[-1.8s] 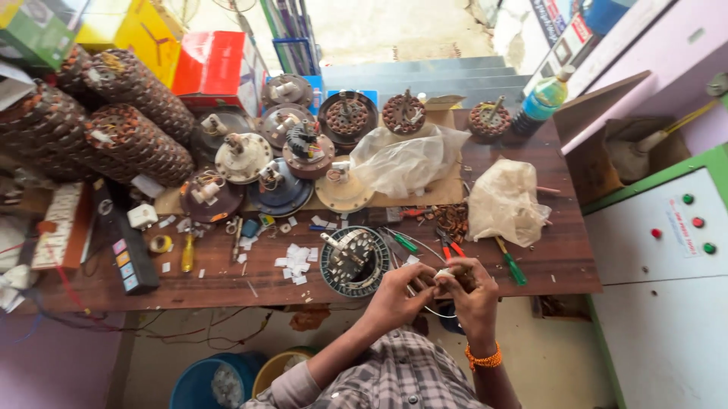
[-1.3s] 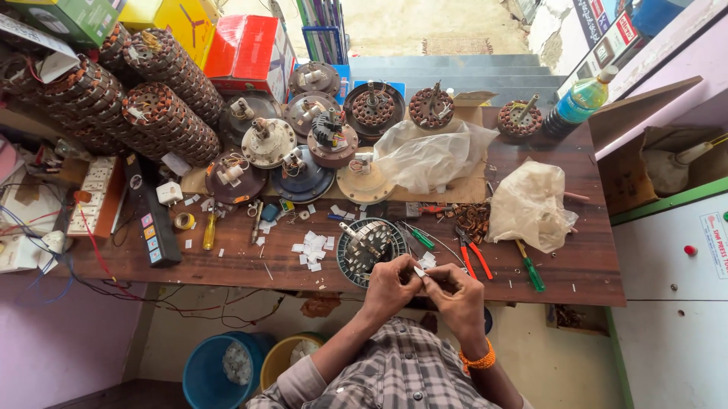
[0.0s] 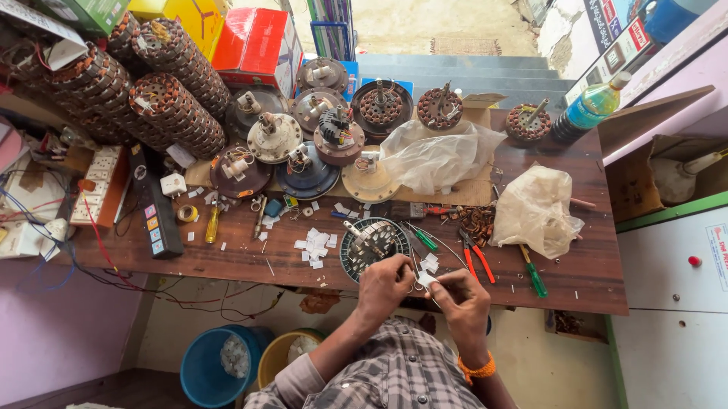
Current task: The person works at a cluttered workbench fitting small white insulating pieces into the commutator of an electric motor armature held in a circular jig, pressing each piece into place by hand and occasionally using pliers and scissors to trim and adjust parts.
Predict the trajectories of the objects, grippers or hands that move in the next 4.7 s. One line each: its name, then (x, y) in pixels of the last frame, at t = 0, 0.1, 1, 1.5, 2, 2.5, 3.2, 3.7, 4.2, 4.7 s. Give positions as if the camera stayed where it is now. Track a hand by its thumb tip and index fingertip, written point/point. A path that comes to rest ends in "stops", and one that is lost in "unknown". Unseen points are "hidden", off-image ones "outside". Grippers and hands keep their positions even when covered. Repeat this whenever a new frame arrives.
small white insulating paper piece: (425, 279) (436, 281) (432, 287) (422, 301) (427, 306) (424, 292) (424, 289) (418, 291) (421, 284) (418, 282)
left hand: (412, 266)/(413, 265) (409, 266)/(413, 259) (421, 291)/(423, 282) (419, 299)/(423, 294) (420, 306)/(427, 299) (417, 295)/(420, 289) (419, 293)/(419, 281) (411, 291)/(411, 287) (420, 289)/(420, 277) (423, 284)/(425, 279)
right hand: (436, 284)/(439, 281) (443, 283)/(446, 278) (435, 291)/(448, 281) (428, 301)/(428, 300) (429, 300)/(435, 302) (427, 290)/(430, 284) (426, 288)/(429, 284) (421, 296)/(422, 287) (429, 278)/(428, 279) (437, 280)/(433, 279)

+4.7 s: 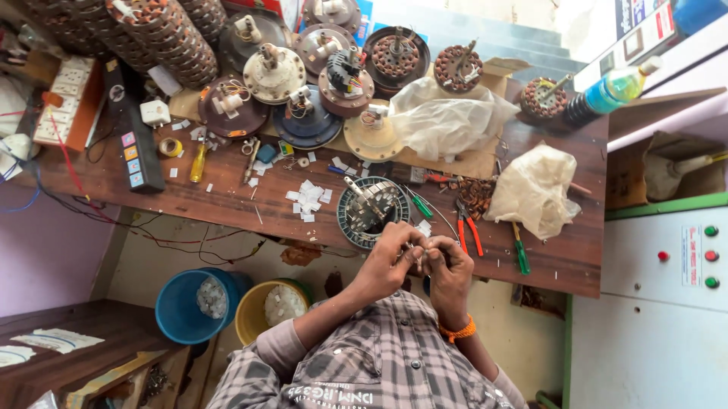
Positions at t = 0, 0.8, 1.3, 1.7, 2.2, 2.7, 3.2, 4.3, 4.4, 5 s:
small white insulating paper piece: (414, 248) (400, 275) (385, 275) (376, 280) (419, 265) (437, 346) hidden hidden hidden hidden
left hand: (421, 250)/(423, 246) (400, 276)/(402, 270) (386, 277)/(385, 270) (364, 276)/(375, 272) (408, 259)/(415, 254) (422, 343)/(437, 330) (400, 405)/(401, 400) (441, 388)/(432, 383) (444, 388)/(442, 378) (433, 371)/(419, 368)
right hand: (433, 248)/(428, 246) (405, 272)/(411, 269) (386, 268)/(392, 265) (385, 269)/(387, 267) (412, 264)/(416, 258) (443, 310)/(440, 275) (428, 273)/(425, 270) (451, 274)/(443, 270) (446, 272)/(440, 270) (460, 269)/(452, 265)

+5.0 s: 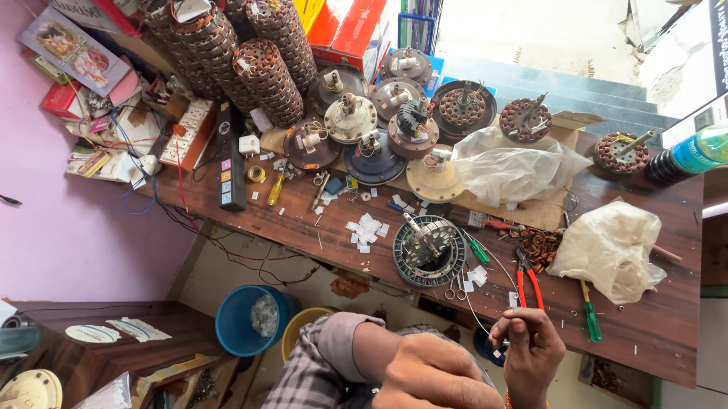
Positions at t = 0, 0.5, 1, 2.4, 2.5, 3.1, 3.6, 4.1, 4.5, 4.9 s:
steel scissors: (461, 270) (461, 270) (461, 270) (461, 270) (461, 270) (461, 270) (461, 270) (461, 270) (459, 273) (470, 293)
small white insulating paper piece: hidden outside hidden hidden hidden (468, 328) (441, 321) (422, 316) (420, 295) (426, 283)
left hand: (479, 408)/(465, 404) (499, 390)/(486, 385) (461, 335)/(461, 323) (432, 387)/(433, 346) (426, 388)/(430, 347) (456, 326)/(461, 314) (443, 342)/(445, 326) (422, 308)/(425, 309) (418, 295)/(419, 281) (421, 280)/(422, 270)
right hand: (517, 320)/(507, 314) (536, 365)/(522, 338) (465, 331)/(470, 325) outside outside (461, 325)/(467, 318) (445, 343)/(450, 337) (448, 297)/(454, 296) (443, 306)/(458, 286) (461, 323)/(460, 308)

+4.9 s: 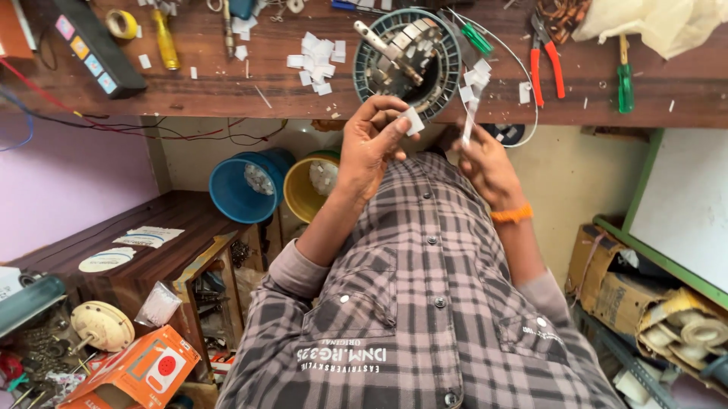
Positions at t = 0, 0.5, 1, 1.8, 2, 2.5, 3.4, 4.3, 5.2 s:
steel scissors: (471, 111) (436, 162) (431, 164) (435, 161) (435, 156) (468, 147) (512, 64) stops
small white insulating paper piece: (412, 120) (420, 116) (410, 114) (412, 109) (413, 106) (416, 101) (442, 120) (442, 145) (440, 120)
left hand: (404, 121)/(403, 103) (414, 113)/(415, 99) (402, 109)/(402, 101) (404, 102)/(405, 95) (405, 100)/(406, 92) (407, 94)/(409, 84) (433, 124)/(429, 122) (434, 170)/(442, 152) (416, 133)/(419, 115)
right hand: (462, 141)/(459, 120) (439, 235)/(410, 201) (440, 238)/(422, 214) (442, 227)/(435, 217) (443, 224)/(437, 215) (455, 200)/(448, 194) (459, 123)/(467, 111) (446, 141)/(455, 138) (442, 129)/(447, 128)

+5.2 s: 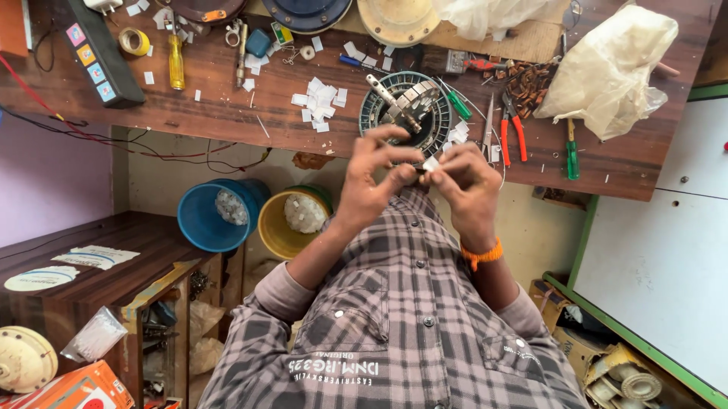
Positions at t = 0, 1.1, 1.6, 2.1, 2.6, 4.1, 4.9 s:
small white insulating paper piece: hidden hidden hidden (476, 123) (458, 162) (508, 199) (471, 181)
left hand: (412, 172)/(416, 158) (410, 112)/(407, 82) (411, 108)/(397, 94) (408, 111)/(393, 95) (437, 170)/(436, 151) (443, 154)/(437, 157) (470, 191)/(471, 178)
right hand: (432, 173)/(437, 172) (480, 157)/(476, 156) (454, 122)/(464, 115) (477, 124)/(481, 110) (466, 164)/(464, 160) (526, 199)/(521, 197) (482, 189)/(488, 177)

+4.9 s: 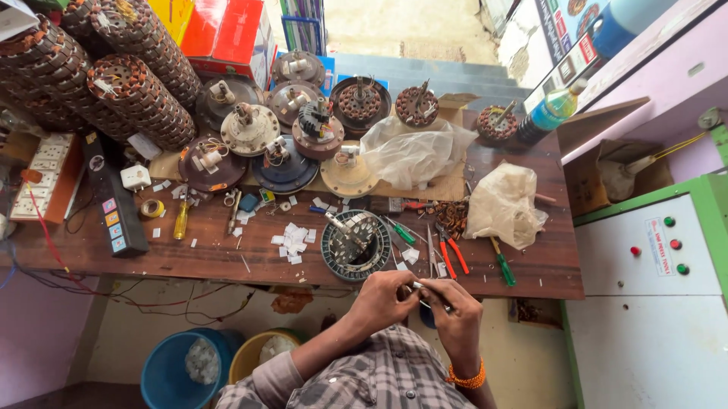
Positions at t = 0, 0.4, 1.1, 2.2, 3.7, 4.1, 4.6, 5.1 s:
small white insulating paper piece: (416, 285) (430, 295) (421, 285) (420, 293) (411, 276) (408, 282) (413, 289) (406, 290)
left hand: (419, 295)/(417, 284) (424, 289)/(423, 286) (415, 281)/(415, 277) (412, 296)/(417, 287) (414, 282)/(411, 268) (405, 284)/(407, 280) (403, 296)/(406, 286) (395, 288)/(401, 278)
right hand: (426, 289)/(427, 279) (438, 303)/(436, 296) (426, 289)/(427, 275) (415, 296)/(423, 289) (419, 276)/(424, 273) (415, 279)/(412, 277) (415, 283)/(412, 284) (417, 281)/(414, 277)

